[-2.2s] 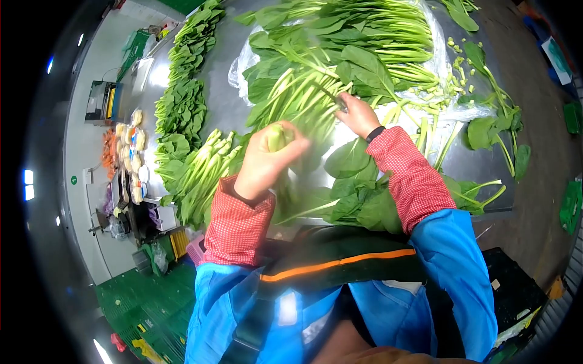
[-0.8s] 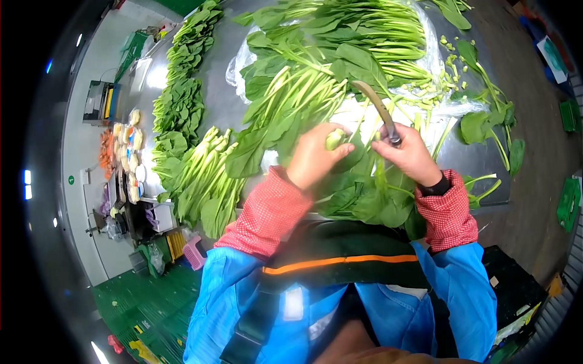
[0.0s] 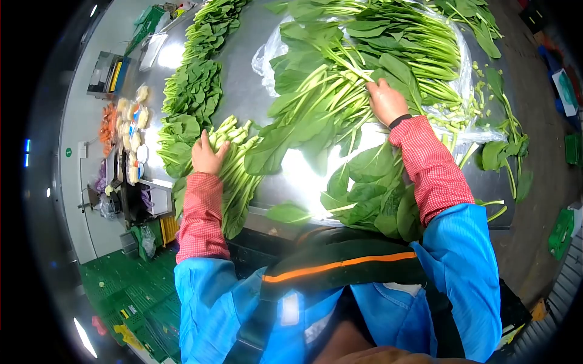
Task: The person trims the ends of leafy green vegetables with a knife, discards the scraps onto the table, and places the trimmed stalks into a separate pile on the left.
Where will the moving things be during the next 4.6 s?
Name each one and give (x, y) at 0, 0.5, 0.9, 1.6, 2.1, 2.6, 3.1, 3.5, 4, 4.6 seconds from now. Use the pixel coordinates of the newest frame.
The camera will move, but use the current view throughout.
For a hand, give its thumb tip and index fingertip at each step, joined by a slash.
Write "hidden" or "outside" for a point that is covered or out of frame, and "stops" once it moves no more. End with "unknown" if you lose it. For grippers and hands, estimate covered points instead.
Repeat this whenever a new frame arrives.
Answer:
curved knife: (387, 103) (376, 93) (423, 135) (378, 110) (397, 117) (417, 123) (387, 106) (416, 140) (386, 96) (411, 93)
bunch of leafy stalks: hidden (342, 154) (369, 165) (333, 170) (361, 162) (370, 172) (342, 170) (375, 174) (347, 182) (341, 164)
left hand: (225, 142)/(204, 129) (359, 117)/(359, 105) (389, 133)/(387, 119) (343, 128)/(340, 135) (373, 141)/(380, 127) (386, 141)/(384, 136) (357, 139)/(355, 128) (393, 142)/(390, 133) (363, 142)/(363, 138) (360, 132)/(360, 113)
right hand: (375, 95)/(372, 90) (376, 108)/(379, 100) (422, 138)/(425, 135) (381, 120)/(382, 107) (397, 137)/(394, 127) (410, 140)/(408, 133) (387, 128)/(390, 114) (415, 143)/(422, 140) (383, 110)/(389, 101) (403, 114)/(403, 101)

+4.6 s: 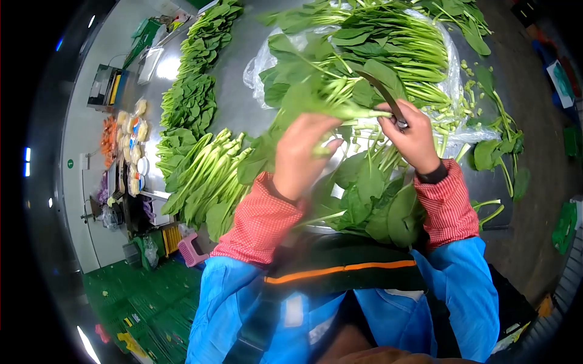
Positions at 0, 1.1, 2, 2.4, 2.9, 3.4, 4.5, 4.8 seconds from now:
curved knife: (389, 98) (420, 131) (351, 127) (365, 117) (385, 103) (416, 119) (376, 108) (414, 126)
bunch of leafy stalks: (321, 173) (366, 195) (322, 182) (298, 183) (345, 162) (353, 175) (345, 156) (367, 177)
left hand: (338, 141)/(336, 123) (389, 149)/(383, 138) (343, 164)/(342, 150) (316, 152)/(312, 149) (362, 142)/(362, 122) (375, 147)/(370, 132) (355, 148)/(356, 116) (384, 144)/(381, 120)
right hand: (382, 120)/(382, 108) (407, 152)/(407, 145) (358, 144)/(364, 140) (363, 88)/(362, 79) (382, 134)/(382, 119) (407, 140)/(407, 136) (377, 134)/(377, 114) (417, 138)/(420, 124)

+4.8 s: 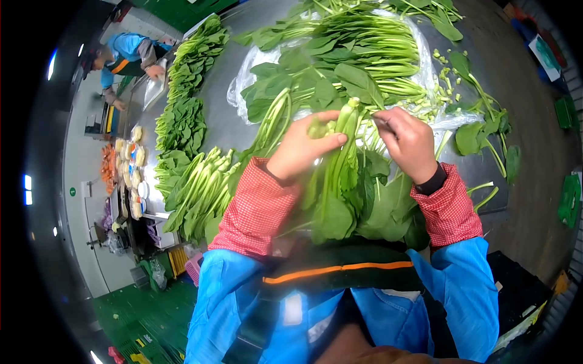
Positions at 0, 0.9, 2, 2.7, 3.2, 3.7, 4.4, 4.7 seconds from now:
curved knife: (374, 117) (376, 101) hidden (333, 182) (357, 133) (366, 115) (336, 76) (345, 84)
bunch of leafy stalks: (335, 173) (336, 176) (234, 176) hidden hidden hidden hidden hidden
handful of leafy stalks: (271, 127) (271, 127) (271, 127) (271, 127) (299, 134) (322, 176) (290, 169) (288, 166)
pile of loose leaf scraps: (384, 200) (384, 200) (384, 200) (373, 188) (377, 200) stops
left hand: (346, 139)/(343, 118) (342, 147)/(339, 139) (259, 164)/(263, 144) (244, 131)/(231, 119) (307, 122)/(301, 107) (337, 158)/(334, 144) (297, 128)/(298, 115) (302, 134)/(296, 119)
right hand: (380, 128)/(380, 114) (369, 139)/(366, 110) (356, 129)/(368, 110) (342, 184)/(350, 181) (360, 144)/(364, 142) (357, 139)/(358, 133) (342, 88)/(345, 84) (340, 94)/(341, 86)

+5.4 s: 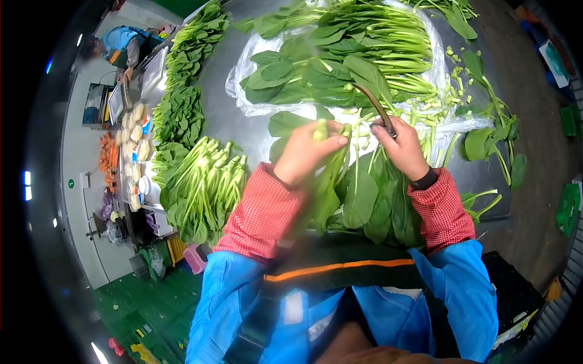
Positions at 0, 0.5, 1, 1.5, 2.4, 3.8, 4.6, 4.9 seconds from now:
curved knife: (379, 107) (372, 106) (424, 89) (482, 75) (423, 116) hidden (257, 181) (243, 188)
handful of leafy stalks: (328, 177) (341, 168) (333, 165) (344, 172) (359, 191) (164, 208) hidden hidden
large bundle of trimmed greens: (204, 187) (204, 187) (204, 187) (204, 187) (204, 187) (204, 187) (214, 193) (216, 192)
left hand: (343, 141)/(339, 131) (359, 142)/(355, 113) (345, 129)/(344, 115) (362, 137)/(360, 112) (375, 160)/(373, 139) (140, 166)/(138, 158) (183, 159)/(179, 155) (197, 171)/(187, 163)
right hand: (375, 129)/(376, 124) (363, 130)/(363, 130) (428, 98)/(432, 87) (463, 110)/(462, 97) (413, 138)/(414, 129) (296, 150)/(310, 140) (251, 188)/(255, 198) (242, 190)/(241, 204)

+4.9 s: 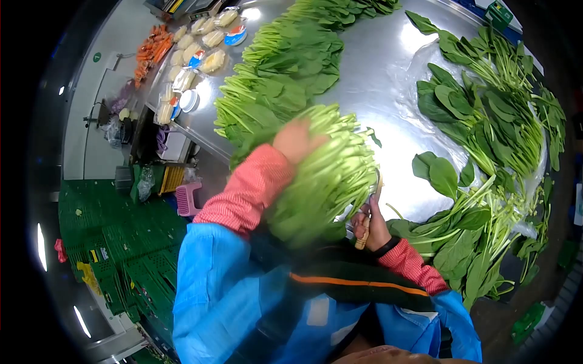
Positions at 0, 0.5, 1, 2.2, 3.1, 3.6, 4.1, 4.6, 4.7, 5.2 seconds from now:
curved knife: (376, 194) (373, 190) (364, 219) (335, 212) (293, 29) outside (369, 73) hidden hidden hidden
large bundle of trimmed greens: (323, 173) (321, 175) (325, 182) (318, 169) (263, 6) (276, 34) (276, 35) hidden hidden hidden
pile of loose leaf scraps: (460, 238) (460, 238) (460, 238) (460, 238) (460, 238) (460, 238) (460, 238) (464, 251) (470, 254) (512, 259)
left hand: (327, 139)/(308, 117) (319, 131)/(296, 123) (327, 145)/(311, 126) (321, 142)/(334, 144) (241, 14)/(266, 14) (269, 31)/(269, 34) (250, 55)/(262, 60) (325, 136)/(328, 123) (361, 150)/(361, 137) (480, 229)/(478, 220)
right hand: (374, 195)/(361, 209) (369, 195)/(359, 210) (374, 196)/(358, 215) (365, 170)/(344, 160) outside outside (362, 88)/(374, 79) (415, 217)/(436, 205) (436, 232)/(453, 221) (503, 258)/(515, 250)

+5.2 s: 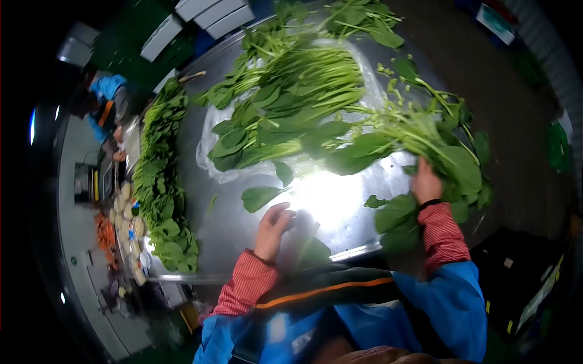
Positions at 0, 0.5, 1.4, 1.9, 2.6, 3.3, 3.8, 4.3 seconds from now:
curved knife: hidden (376, 113) (327, 97) (391, 169) (370, 138) (398, 176) (385, 165) (357, 123)
pile of loose leaf scraps: (442, 159) (456, 139) stops
heap of untrimmed leafy greens: (296, 96) (296, 96) (292, 89) (283, 148) stops
leafy green stalk: hidden hidden hidden hidden (341, 204) (367, 206) (370, 215) (322, 209)
left hand: (288, 214)/(289, 206) (265, 123)/(252, 113) (273, 77)/(269, 69) (230, 194)/(211, 179) (346, 171)/(341, 159) (373, 181)/(375, 172) (371, 185)/(372, 178) (335, 178)/(332, 166)
right hand: (417, 177)/(422, 157) (361, 122)/(365, 128) (308, 97)/(308, 109) (384, 183)/(388, 189) (357, 162)/(363, 164) (406, 180)/(408, 175) (380, 188)/(381, 180) (350, 137)/(353, 147)

